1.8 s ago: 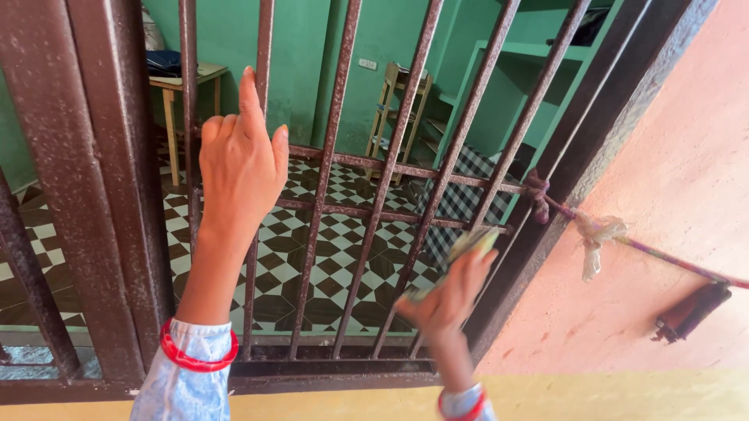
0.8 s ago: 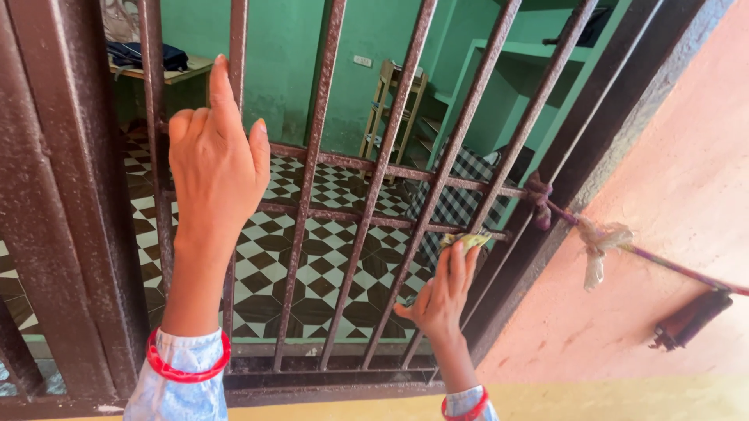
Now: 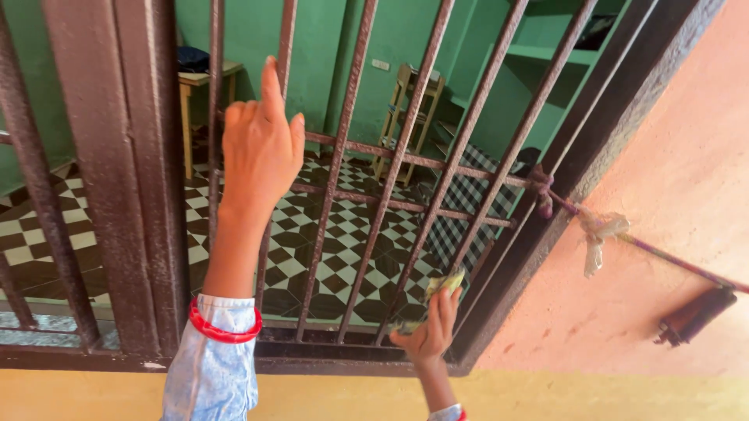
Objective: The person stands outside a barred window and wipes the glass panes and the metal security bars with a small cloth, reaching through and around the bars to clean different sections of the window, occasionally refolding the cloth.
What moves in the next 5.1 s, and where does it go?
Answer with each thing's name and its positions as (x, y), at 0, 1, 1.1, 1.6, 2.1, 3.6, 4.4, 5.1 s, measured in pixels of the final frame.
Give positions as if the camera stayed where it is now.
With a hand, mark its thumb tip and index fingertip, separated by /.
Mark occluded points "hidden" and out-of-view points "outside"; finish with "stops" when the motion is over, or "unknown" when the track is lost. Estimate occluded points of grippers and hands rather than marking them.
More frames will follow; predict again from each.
small yellow patterned cloth: (445, 284) (459, 206) (457, 217) (423, 150) (411, 195) (347, 194) (304, 170) (276, 158)
left hand: (297, 116)/(264, 60) (296, 116)/(267, 62) (296, 116)/(266, 63) (297, 117)/(266, 65) (296, 116)/(268, 65) (293, 114)/(276, 71) (293, 99)/(274, 105) (284, 108)/(270, 96)
right hand: (385, 319)/(439, 283) (421, 264)/(441, 218) (414, 279)/(436, 232) (396, 219)/(416, 162) (367, 270)/(393, 208) (316, 264)/(344, 205) (303, 236)/(286, 181) (227, 195)/(225, 156)

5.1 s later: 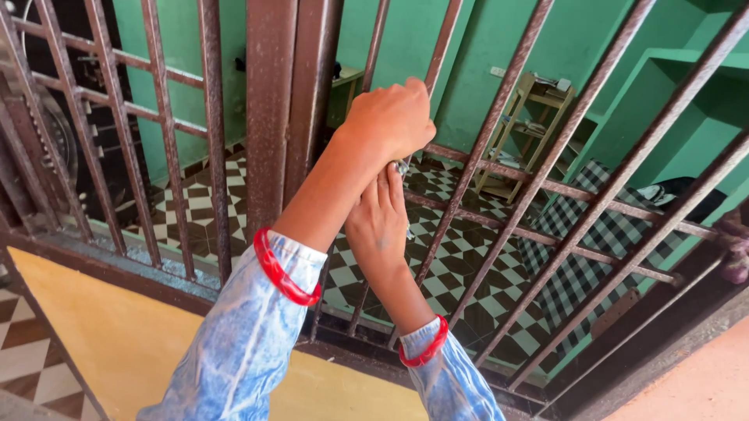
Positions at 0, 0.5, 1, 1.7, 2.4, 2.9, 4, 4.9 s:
small yellow patterned cloth: (400, 167) (362, 218) (399, 194) (378, 270) (417, 279) (473, 177) (484, 318) (518, 220)
left hand: (416, 120)/(404, 107) (419, 121)/(406, 116) (432, 120)/(416, 113) (437, 124)/(417, 127) (435, 124)/(414, 128) (437, 126)/(414, 130) (438, 126)/(416, 129) (436, 126)/(417, 125)
right hand: (351, 198)/(356, 162) (359, 274)/(355, 223) (360, 236)/(385, 172) (338, 289)/(366, 261) (347, 308)/(415, 276) (411, 244)/(454, 181) (419, 333)/(481, 318) (480, 261)/(513, 224)

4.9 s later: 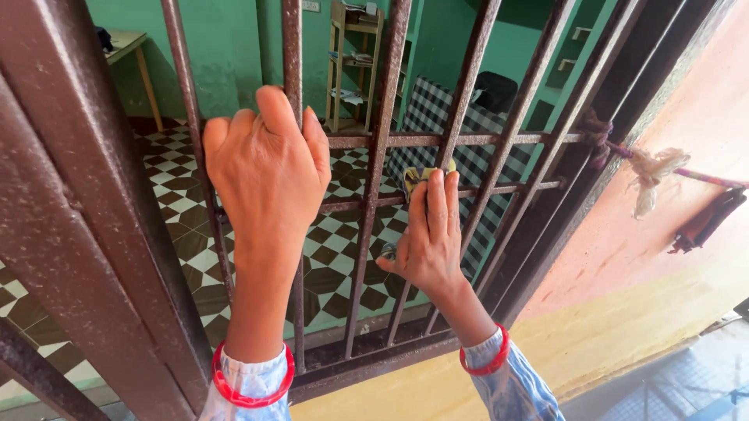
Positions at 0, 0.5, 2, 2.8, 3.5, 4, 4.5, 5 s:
small yellow patterned cloth: (424, 178) (407, 248) (497, 154) (454, 248) (500, 253) (541, 156) (502, 228) (460, 312)
left hand: (308, 108)/(284, 113) (311, 104)/(285, 116) (310, 131)/(275, 88) (308, 130)/(272, 95) (306, 130)/(274, 90) (309, 129)/(273, 95) (311, 129)/(273, 93) (304, 134)/(272, 93)
right hand: (402, 232)/(423, 186) (371, 305)/(398, 257) (453, 215)/(475, 168) (406, 307)/(435, 257) (472, 294)/(495, 269) (515, 205)/(529, 169) (447, 271)/(494, 233) (435, 333)/(463, 297)

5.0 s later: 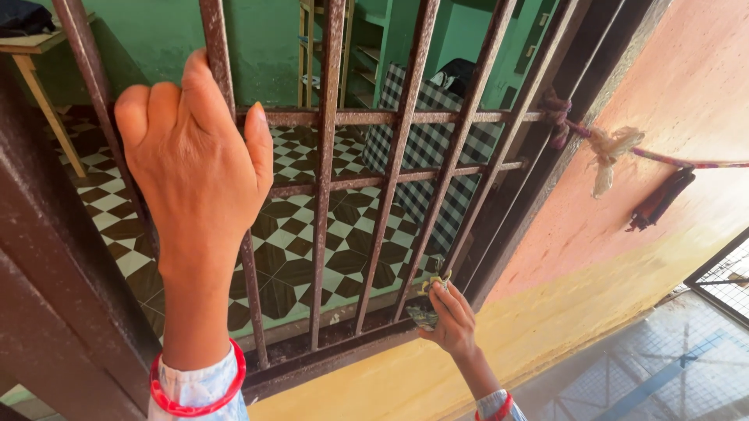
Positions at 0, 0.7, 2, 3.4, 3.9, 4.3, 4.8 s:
small yellow patterned cloth: (428, 297) (520, 189) (530, 142) (432, 273) (487, 144) (464, 120) (425, 217)
left hand: (246, 110)/(202, 62) (253, 103)/(204, 55) (264, 106)/(213, 52) (262, 106)/(209, 61) (261, 107)/(210, 58) (262, 108)/(209, 52) (257, 105)/(202, 56)
right hand: (404, 320)/(431, 282) (499, 210)/(503, 173) (520, 169)/(558, 122) (390, 302)/(438, 256) (434, 224)/(478, 197) (441, 168)/(459, 120) (370, 268)/(416, 237)

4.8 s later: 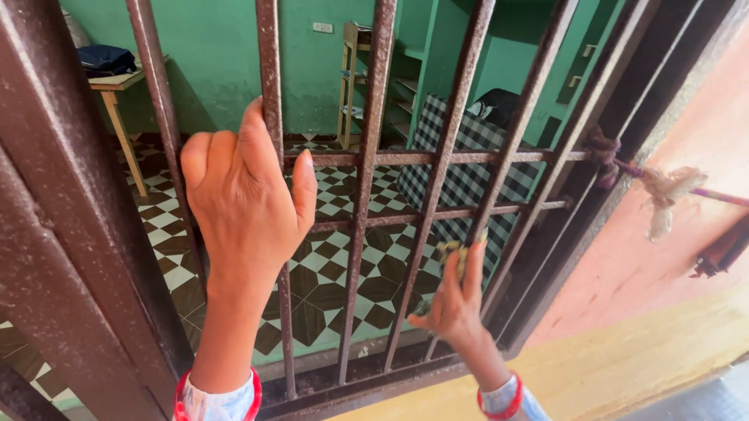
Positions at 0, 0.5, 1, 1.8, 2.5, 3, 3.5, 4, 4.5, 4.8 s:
small yellow patterned cloth: (460, 253) (441, 319) (418, 160) (450, 160) (405, 286) (364, 265) (366, 132) (353, 258) (333, 321) (277, 133)
left hand: (303, 146)/(258, 104) (305, 147)/(260, 104) (320, 153)/(235, 86) (470, 206)/(453, 158) (417, 302)/(420, 278) (389, 288)/(374, 256) (375, 186)/(378, 143) (366, 281)/(363, 256) (337, 332)/(322, 300) (293, 183)/(286, 131)
right hand: (402, 303)/(450, 274) (387, 365)/(440, 308) (375, 241)/(472, 130) (472, 220)/(494, 216) (471, 272)/(495, 217) (462, 266)/(494, 217) (455, 257)/(492, 215) (460, 250)/(491, 210) (469, 249)/(489, 218) (459, 253)/(491, 215)

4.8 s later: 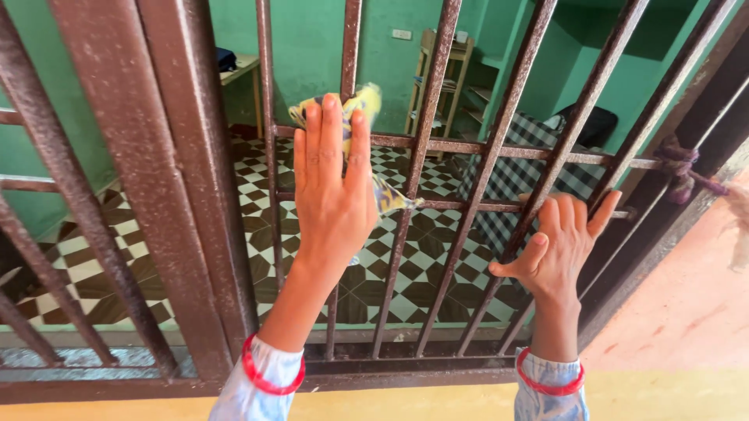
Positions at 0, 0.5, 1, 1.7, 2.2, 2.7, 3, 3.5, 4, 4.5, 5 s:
small yellow patterned cloth: (349, 117) (347, 214) (337, 305) (276, 187) (282, 280) (301, 339) (303, 337) (340, 372) (349, 339) (393, 345) (412, 386)
left hand: (356, 163)/(356, 115) (348, 240)/(352, 210) (348, 319)/(344, 288) (284, 199)/(264, 167) (296, 280)/(279, 270) (305, 335)/(276, 307) (310, 358)/(320, 328) (351, 399)/(354, 371) (361, 363)/(363, 330) (407, 370)/(411, 345) (456, 402)/(451, 372)
right hand: (503, 247)/(544, 219) (513, 240)/(545, 216) (508, 240)/(543, 216) (505, 242)/(545, 228) (518, 236)/(545, 227) (504, 244)/(543, 229) (512, 242)/(545, 229) (507, 243)/(541, 228) (503, 245)/(541, 220) (495, 249)/(537, 215) (495, 248)/(541, 214)

